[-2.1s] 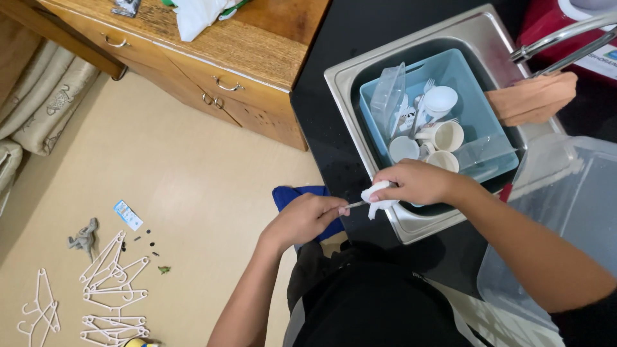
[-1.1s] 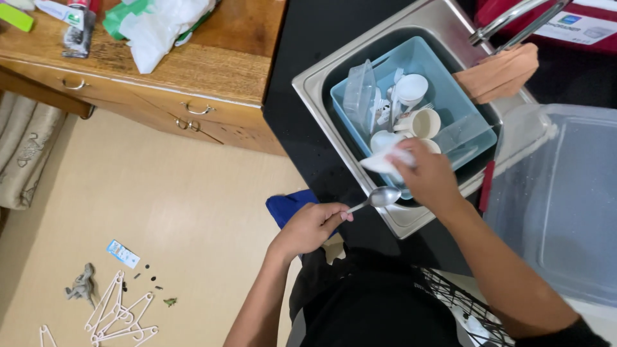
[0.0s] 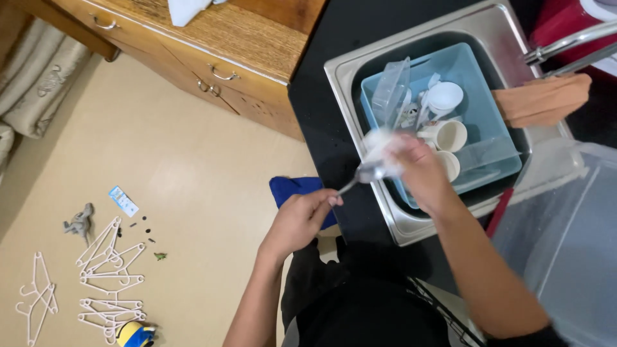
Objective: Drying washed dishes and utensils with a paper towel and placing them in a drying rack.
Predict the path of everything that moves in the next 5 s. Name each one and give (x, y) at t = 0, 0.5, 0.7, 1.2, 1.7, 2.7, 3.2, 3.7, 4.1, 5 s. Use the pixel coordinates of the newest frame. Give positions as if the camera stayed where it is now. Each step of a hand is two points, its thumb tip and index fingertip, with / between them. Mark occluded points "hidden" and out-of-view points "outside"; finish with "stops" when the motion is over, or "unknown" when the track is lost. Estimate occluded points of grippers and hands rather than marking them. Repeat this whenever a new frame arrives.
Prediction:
white paper towel: (382, 150) (356, 181) (327, 203) (325, 218) (400, 217) outside outside outside (477, 157) (355, 158)
metal spoon: (351, 184) (359, 192) (325, 214) (328, 221) (384, 184) hidden hidden hidden hidden hidden
metal spoon: hidden hidden hidden hidden hidden hidden hidden (409, 125) (412, 126) (340, 180)
left hand: (332, 201)/(337, 200) (338, 209)/(342, 212) (320, 187)/(315, 191) (322, 180)/(318, 184) (376, 135)/(367, 141) (421, 127)/(417, 118) (411, 119)/(404, 119) (407, 123)/(402, 125) (411, 141)/(409, 144) (336, 190)/(339, 188)
right hand: (393, 157)/(387, 142) (360, 175)/(350, 174) (331, 204)/(331, 203) (323, 213)/(317, 227) (400, 216)/(388, 221) outside unknown

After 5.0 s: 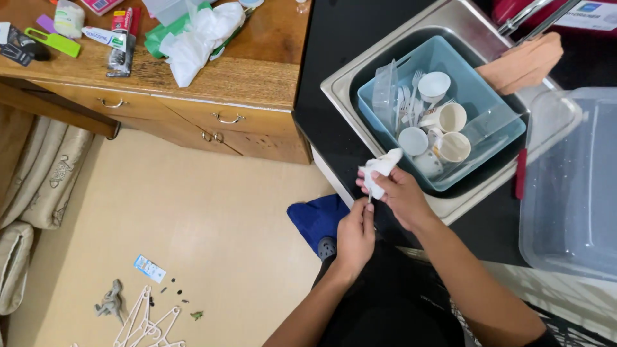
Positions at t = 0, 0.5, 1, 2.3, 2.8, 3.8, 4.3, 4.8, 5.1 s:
white paper towel: (379, 172) (397, 161) (408, 151) (352, 184) (330, 232) (313, 228) (323, 225) (327, 217) (316, 213)
metal spoon: (370, 196) (381, 188) (400, 177) (360, 198) (333, 231) (317, 233) (348, 242) (342, 222) (318, 213)
left hand: (370, 206)/(371, 203) (382, 198)/(381, 199) (400, 189)/(398, 189) (366, 213)/(372, 214) (340, 241)/(347, 241) (324, 243)/(331, 243) (309, 229)/(306, 231) (300, 208)/(302, 216) (291, 201)/(294, 207)
right hand: (375, 175)/(366, 167) (393, 164)/(391, 154) (409, 159)/(398, 135) (359, 164)/(338, 176) (328, 230)/(320, 230) (309, 214)/(301, 222) (315, 232)/(314, 235) (327, 204)/(325, 217) (318, 217)/(308, 199)

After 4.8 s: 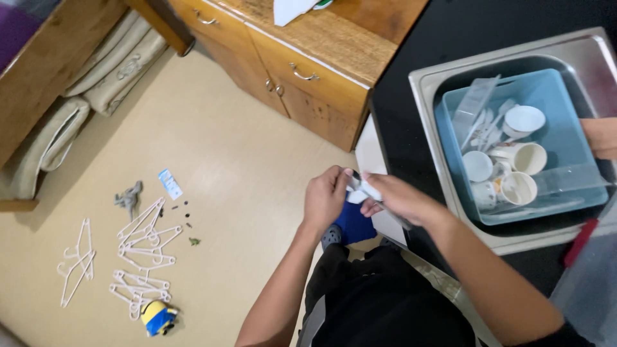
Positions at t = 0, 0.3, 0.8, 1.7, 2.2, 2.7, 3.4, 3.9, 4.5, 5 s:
white paper towel: (362, 192) (355, 183) (379, 208) (362, 202) (392, 177) (383, 179) (539, 179) (576, 222) outside outside
metal spoon: (378, 200) (359, 183) (356, 181) (357, 204) (343, 178) (373, 204) (447, 199) (564, 210) outside hidden
left hand: (346, 171)/(342, 180) (341, 161)/(339, 168) (328, 148)/(326, 167) (345, 166)/(340, 166) (344, 196)/(350, 211) (372, 219)/(368, 225) (437, 220)/(434, 234) (541, 235)/(536, 247) (556, 193)/(554, 188) (548, 157)/(545, 154)
right hand: (369, 178)/(359, 191) (358, 186)/(351, 168) (370, 197)/(365, 211) (356, 198)/(348, 189) (395, 171)/(392, 158) (376, 169)/(390, 158) (537, 162)/(524, 169) (567, 211)/(551, 211) outside outside

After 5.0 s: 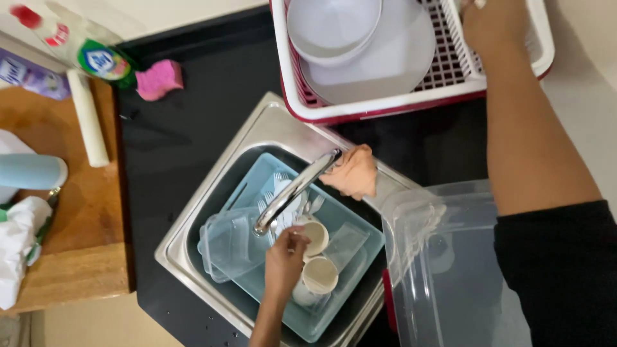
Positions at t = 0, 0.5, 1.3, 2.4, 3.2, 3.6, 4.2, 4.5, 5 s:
white paper towel: (477, 4) (489, 163) (325, 326) (333, 330) outside outside outside outside outside
metal spoon: hidden hidden hidden hidden hidden hidden hidden (278, 225) (238, 346)
left hand: (301, 239)/(302, 231) (282, 228)/(274, 226) (292, 221)/(277, 220) (269, 234)/(262, 235) (264, 251)/(270, 254) (278, 275)/(277, 268) (274, 231)/(267, 229) (271, 235)/(264, 229) outside
right hand: (462, 12)/(465, 14) (465, 171)/(457, 163) (324, 329)/(319, 306) (331, 334)/(320, 317) outside outside outside outside outside

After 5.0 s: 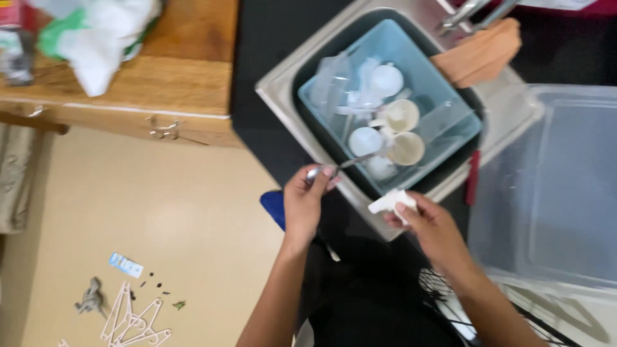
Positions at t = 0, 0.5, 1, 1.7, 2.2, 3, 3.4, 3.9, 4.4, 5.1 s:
white paper towel: (394, 203) (276, 240) (310, 243) (286, 246) (292, 268) (328, 179) (320, 203) (310, 200) (275, 214) (299, 192)
metal spoon: (345, 165) (293, 234) (223, 250) (220, 270) (245, 245) (330, 206) (318, 216) (314, 221) (278, 239) (302, 214)
left hand: (327, 170)/(330, 170) (272, 227)/(282, 224) (185, 244)/(196, 245) (186, 250)/(195, 250) (208, 222)/(218, 224) (335, 224)/(333, 221) (320, 233)/(329, 239) (315, 240)/(313, 242) (282, 248)/(284, 251) (304, 230)/(306, 233)
right hand: (401, 208)/(393, 197) (279, 251)/(272, 229) (297, 242)/(301, 232) (278, 244)/(271, 241) (279, 263)/(284, 273) (317, 162)/(316, 180) (303, 163)/(310, 191) (315, 165)/(305, 191) (276, 211)/(267, 185) (293, 196)/(291, 187)

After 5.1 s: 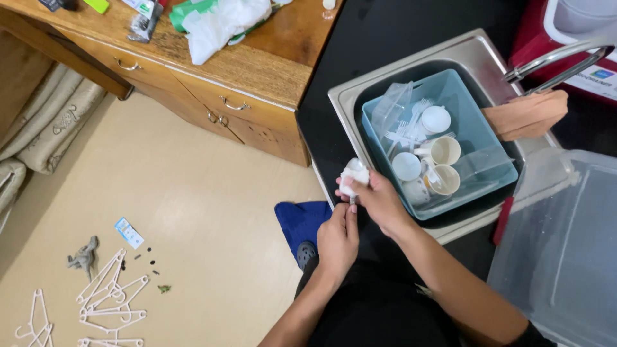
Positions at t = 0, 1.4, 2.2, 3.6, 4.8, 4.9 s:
white paper towel: (354, 178) (343, 233) (335, 191) (368, 239) outside outside
metal spoon: (353, 198) (323, 245) (295, 206) (347, 211) outside outside
left hand: (354, 209)/(353, 215) (313, 248)/(305, 251) (291, 224)/(291, 230) (340, 181)/(341, 191) (428, 140)/(422, 130) (427, 141)/(421, 132)
right hand: (350, 180)/(346, 174) (337, 236)/(328, 231) (331, 191)/(325, 182) (360, 233)/(356, 237) outside outside

